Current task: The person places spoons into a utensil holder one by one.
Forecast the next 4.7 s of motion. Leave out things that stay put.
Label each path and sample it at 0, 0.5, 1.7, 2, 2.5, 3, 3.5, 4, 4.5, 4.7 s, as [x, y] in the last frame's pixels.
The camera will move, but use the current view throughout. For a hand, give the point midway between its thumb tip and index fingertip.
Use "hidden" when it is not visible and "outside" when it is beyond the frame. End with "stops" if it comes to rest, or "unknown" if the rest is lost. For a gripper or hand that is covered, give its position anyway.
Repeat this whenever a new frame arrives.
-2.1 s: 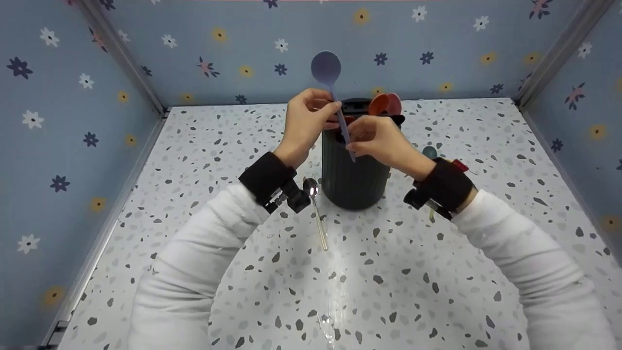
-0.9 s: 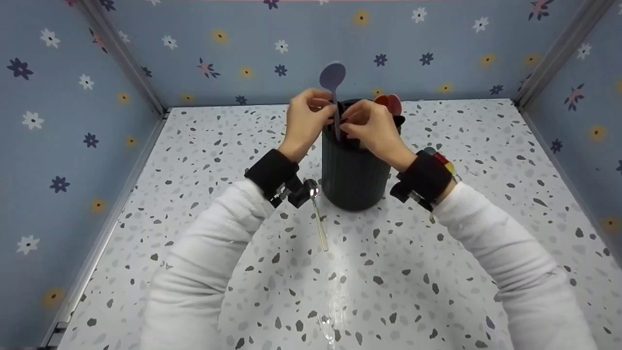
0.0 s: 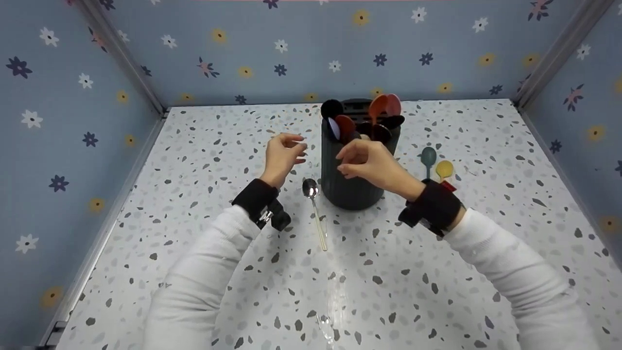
metal spoon with cream handle: [317, 213] [317, 213] [317, 213] [316, 213] [317, 213] [314, 213] [316, 212] [319, 210] [326, 208] [328, 208]
left hand: [298, 138] [300, 160] [304, 193] [305, 196] [304, 197] [305, 196] [306, 199] [308, 197] [313, 194] [314, 193]
right hand: [333, 160] [337, 172] [332, 208] [331, 214] [330, 222] [330, 224] stops

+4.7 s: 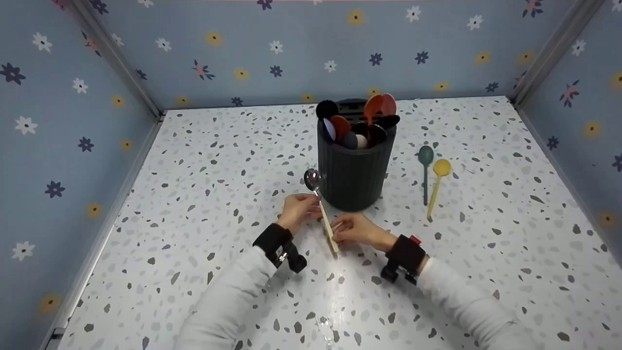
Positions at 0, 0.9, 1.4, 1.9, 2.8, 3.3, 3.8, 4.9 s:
metal spoon with cream handle: [323, 210] [326, 207] [330, 202] [336, 191] [352, 152] [362, 129] [370, 108] [376, 105]
left hand: [312, 194] [318, 190] [322, 185] [327, 173] [347, 135] [357, 113] [365, 93] [372, 90]
right hand: [326, 228] [327, 228] [330, 226] [333, 215] [347, 181] [354, 159] [360, 139] [365, 122]

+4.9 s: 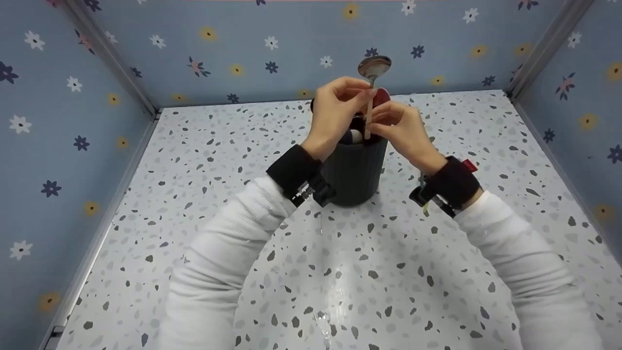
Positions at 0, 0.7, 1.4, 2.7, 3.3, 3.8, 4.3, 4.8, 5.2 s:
metal spoon with cream handle: [370, 100] [374, 128] stops
yellow plastic spoon: [426, 180] [426, 180] [426, 180] [426, 180] [426, 180] [423, 177] [418, 182] [398, 179] [387, 181]
left hand: [365, 85] [338, 93] [308, 128] [310, 179] [318, 190] [325, 195] [328, 199] [332, 202] [339, 206]
right hand: [360, 117] [369, 119] [376, 149] [410, 167] [428, 172] [424, 182] [420, 184] [408, 183] [396, 187]

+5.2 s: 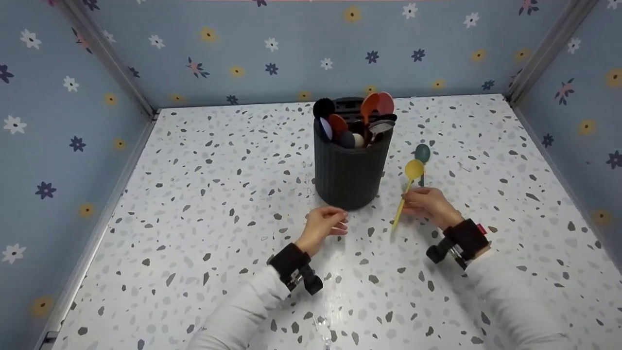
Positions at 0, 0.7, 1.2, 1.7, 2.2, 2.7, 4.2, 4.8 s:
yellow plastic spoon: [405, 194] [384, 203] [379, 202] [381, 197] [387, 172] [394, 131] [386, 118] [384, 122]
left hand: [340, 210] [355, 222] [362, 226] [363, 222] [365, 197] [369, 160] [370, 129] [363, 149]
right hand: [397, 191] [378, 198] [371, 200] [373, 195] [378, 172] [383, 134] [377, 118] [388, 131]

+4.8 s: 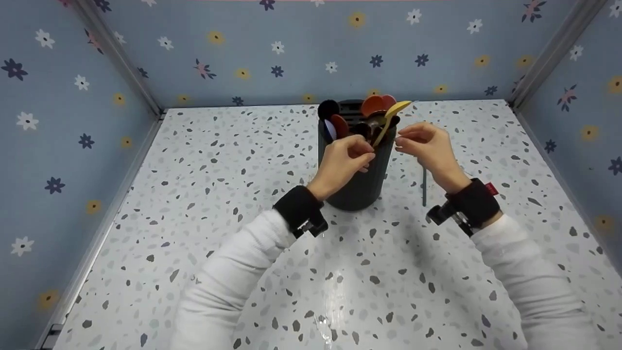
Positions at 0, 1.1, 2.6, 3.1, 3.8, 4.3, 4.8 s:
dark teal plastic spoon: [425, 176] [425, 176] [418, 171] [413, 178] [408, 175] [391, 184] [389, 183]
left hand: [366, 149] [357, 188] [359, 214] [357, 216] [358, 219] [363, 221] [367, 222]
right hand: [391, 133] [414, 157] [414, 180] [408, 189] [399, 186] [384, 199] [377, 202]

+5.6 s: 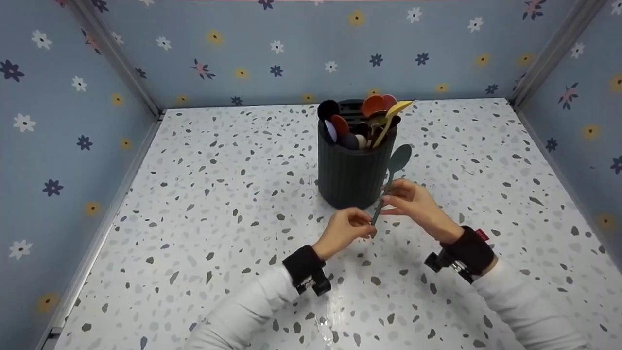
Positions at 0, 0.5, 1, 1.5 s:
dark teal plastic spoon: [388, 186] [390, 173] [398, 138] hidden
left hand: [366, 221] [365, 208] [365, 175] unknown
right hand: [376, 190] [382, 172] [391, 137] unknown

